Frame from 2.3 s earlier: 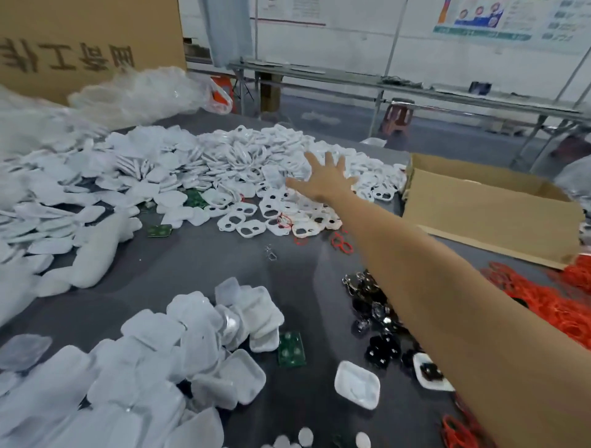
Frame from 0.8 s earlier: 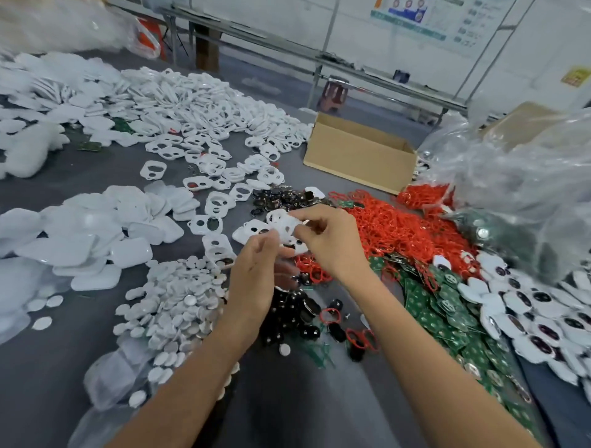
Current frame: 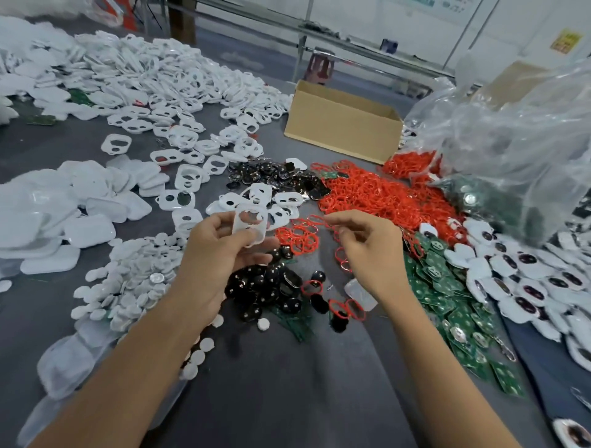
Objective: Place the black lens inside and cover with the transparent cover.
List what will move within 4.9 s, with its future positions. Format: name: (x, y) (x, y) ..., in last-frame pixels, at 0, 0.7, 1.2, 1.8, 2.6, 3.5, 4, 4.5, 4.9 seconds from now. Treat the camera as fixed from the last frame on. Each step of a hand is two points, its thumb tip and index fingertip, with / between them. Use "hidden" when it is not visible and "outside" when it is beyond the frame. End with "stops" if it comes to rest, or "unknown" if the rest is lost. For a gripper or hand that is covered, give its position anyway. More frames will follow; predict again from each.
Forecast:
white plastic housing: (249, 224) (258, 243) (278, 248) (262, 250) (270, 253) (266, 248) (259, 229) (270, 231) (267, 231)
red rubber ring: hidden (319, 231) (310, 235) (296, 229) (285, 219) (284, 230) (274, 224) stops
left hand: (261, 232)/(257, 218) (257, 221)/(272, 234) (283, 240)/(282, 221) (287, 236)/(287, 235) (285, 227)/(292, 228) (279, 226)/(287, 223) (266, 219)/(268, 207) (277, 229)/(278, 214) (274, 227)/(277, 217)
right hand: (348, 229)/(324, 218) (324, 233)/(314, 224) (305, 235)/(316, 236) (297, 237)/(300, 226) (290, 221)/(291, 223) (290, 230)/(287, 213) (275, 231)/(276, 218) (284, 230)/(279, 219) (281, 230)/(279, 218)

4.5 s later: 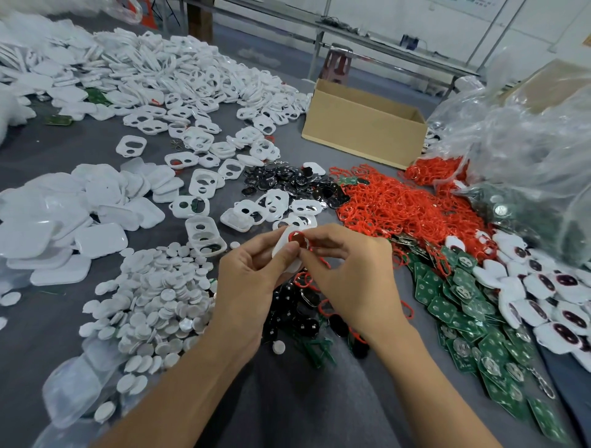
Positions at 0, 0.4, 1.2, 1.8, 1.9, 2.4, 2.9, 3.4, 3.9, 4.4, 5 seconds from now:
left hand: (297, 247)/(298, 229) (294, 244)/(296, 232) (294, 246)/(297, 237) (285, 241)/(297, 233) (285, 239)/(295, 231) (284, 240)/(292, 228) (296, 248)/(297, 231) (292, 245)/(293, 232) (296, 249)/(298, 232) (294, 246)/(292, 224) (289, 242)/(289, 228)
right hand: (303, 246)/(299, 234) (300, 246)/(298, 233) (301, 250)/(302, 239) (301, 243)/(300, 233) (300, 243)/(303, 234) (304, 238)/(306, 239) (305, 238)/(307, 239) (304, 243)/(303, 246) (310, 239)/(302, 232) (290, 243)/(290, 226) (299, 246)/(294, 229)

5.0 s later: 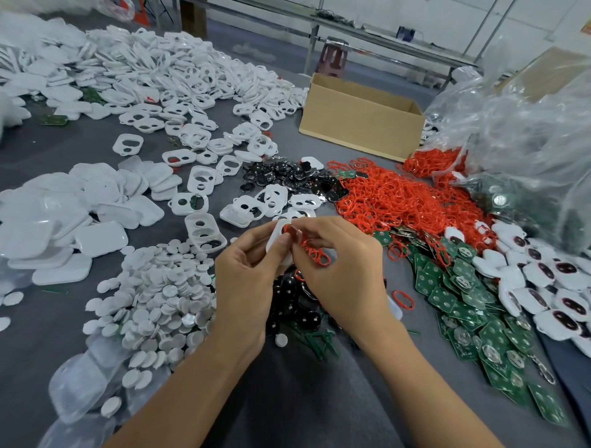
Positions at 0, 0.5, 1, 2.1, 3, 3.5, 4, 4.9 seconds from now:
white plastic housing: (280, 237) (279, 239) (282, 244) (296, 242) (294, 243) (256, 230) (261, 234) (289, 241)
red rubber ring: (289, 231) (287, 231) (287, 233) (299, 232) (299, 235) (260, 221) (260, 229) (294, 235)
black oval lens: hidden hidden hidden (339, 288) (339, 288) (339, 288) (339, 292) (294, 236)
left hand: (289, 236)/(289, 222) (287, 235)/(287, 223) (289, 237)/(290, 229) (292, 235)/(308, 228) (299, 242)/(304, 226) (264, 222)/(263, 215) (278, 234)/(267, 213) (310, 242)/(294, 210)
right hand: (299, 240)/(293, 223) (299, 240)/(293, 223) (302, 241)/(294, 225) (305, 244)/(301, 233) (308, 236)/(302, 231) (340, 238)/(321, 235) (348, 291)/(342, 284) (306, 243)/(292, 235)

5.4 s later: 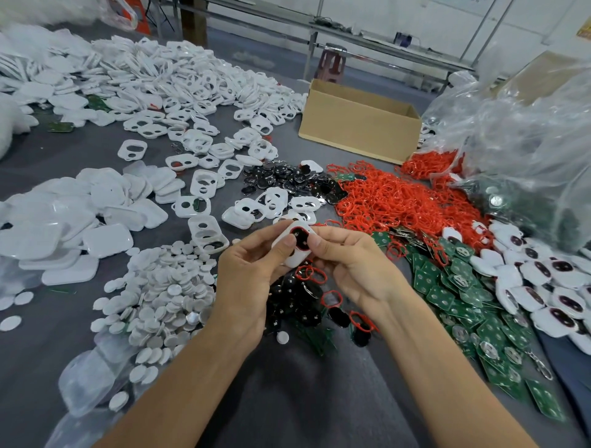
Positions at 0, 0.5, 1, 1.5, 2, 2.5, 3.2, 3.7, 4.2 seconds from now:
white plastic housing: (296, 243) (307, 234) (284, 237) (273, 244) (280, 243) (295, 256) (294, 259) (296, 257) (304, 249)
red rubber ring: (300, 238) (308, 228) hidden hidden hidden hidden hidden hidden hidden
black oval lens: (300, 238) (307, 228) (277, 234) (263, 242) (270, 242) (290, 252) (290, 256) (290, 253) (297, 246)
small white round button: (283, 337) (283, 337) (283, 337) (280, 345) (298, 264) (309, 255) (304, 254) (310, 253) (316, 252)
left hand: (296, 240)/(295, 222) (300, 240)/(293, 229) (292, 239)/(289, 223) (269, 239)/(270, 232) (275, 242)/(274, 232) (296, 249)/(292, 245) (307, 262)/(291, 249) (302, 257)/(291, 245) (303, 257)/(302, 239)
right hand: (302, 241)/(290, 236) (313, 223)/(308, 224) (294, 217)/(286, 240) (274, 336)/(273, 327) (301, 267)/(302, 266) (312, 261)/(303, 248) (309, 262)/(301, 248) (305, 256)/(301, 253) (313, 254)/(310, 245)

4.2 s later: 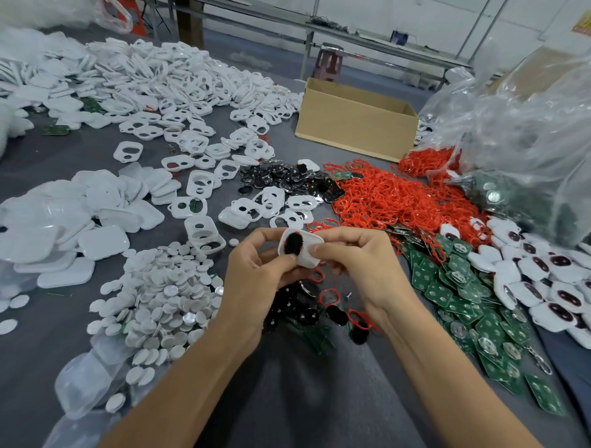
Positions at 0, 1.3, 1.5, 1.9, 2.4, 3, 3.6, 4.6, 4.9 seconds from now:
white plastic housing: (300, 248) (292, 249) (295, 250) (293, 253) (287, 253) (290, 252) (311, 238) (277, 217) (291, 226)
black oval lens: (293, 244) (287, 245) (290, 246) (288, 248) (280, 249) (282, 250) (303, 238) (268, 216) (284, 224)
small white round button: (312, 250) hidden hidden hidden hidden hidden (322, 239) (289, 220) (300, 230)
left hand: (299, 255)/(298, 238) (297, 254)/(299, 233) (299, 257)/(304, 237) (301, 252)/(302, 238) (296, 252)/(294, 236) (298, 251)/(295, 236) (321, 261)/(312, 216) (273, 228)/(279, 201) (291, 241)/(294, 208)
right hand: (309, 252)/(306, 244) (308, 251)/(304, 246) (305, 255)/(304, 251) (305, 254)/(301, 252) (301, 247)/(308, 235) (300, 251)/(307, 248) (321, 243)/(316, 229) (376, 278)/(380, 279) (372, 308)/(388, 305)

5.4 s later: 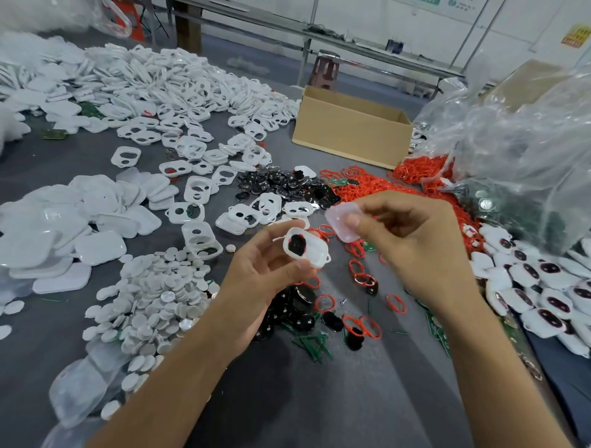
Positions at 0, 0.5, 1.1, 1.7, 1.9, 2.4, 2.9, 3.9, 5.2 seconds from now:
white plastic housing: (306, 248) (301, 245) (298, 240) (301, 237) (303, 239) (298, 238) (315, 254) (310, 263) (301, 254)
black oval lens: (297, 245) (299, 245) (299, 237) (299, 230) (299, 232) (306, 239) (314, 245) (311, 255) (299, 247)
transparent plastic cover: (344, 222) (305, 230) (297, 238) (298, 234) (301, 236) (296, 234) (315, 251) (310, 262) (301, 252)
left hand: (310, 267)/(307, 229) (316, 269)/(307, 225) (312, 264)/(306, 222) (292, 243)/(305, 226) (288, 243)/(300, 227) (288, 241)/(300, 228) (300, 250)/(324, 245) (301, 261)/(305, 263) (317, 272)/(304, 234)
right hand: (347, 220)/(344, 212) (318, 233)/(314, 234) (319, 250)/(302, 230) (295, 268)/(302, 205) (292, 276)/(298, 207) (305, 265)/(298, 245) (326, 231)/(314, 237) (320, 250)/(320, 256) (308, 250)/(302, 232)

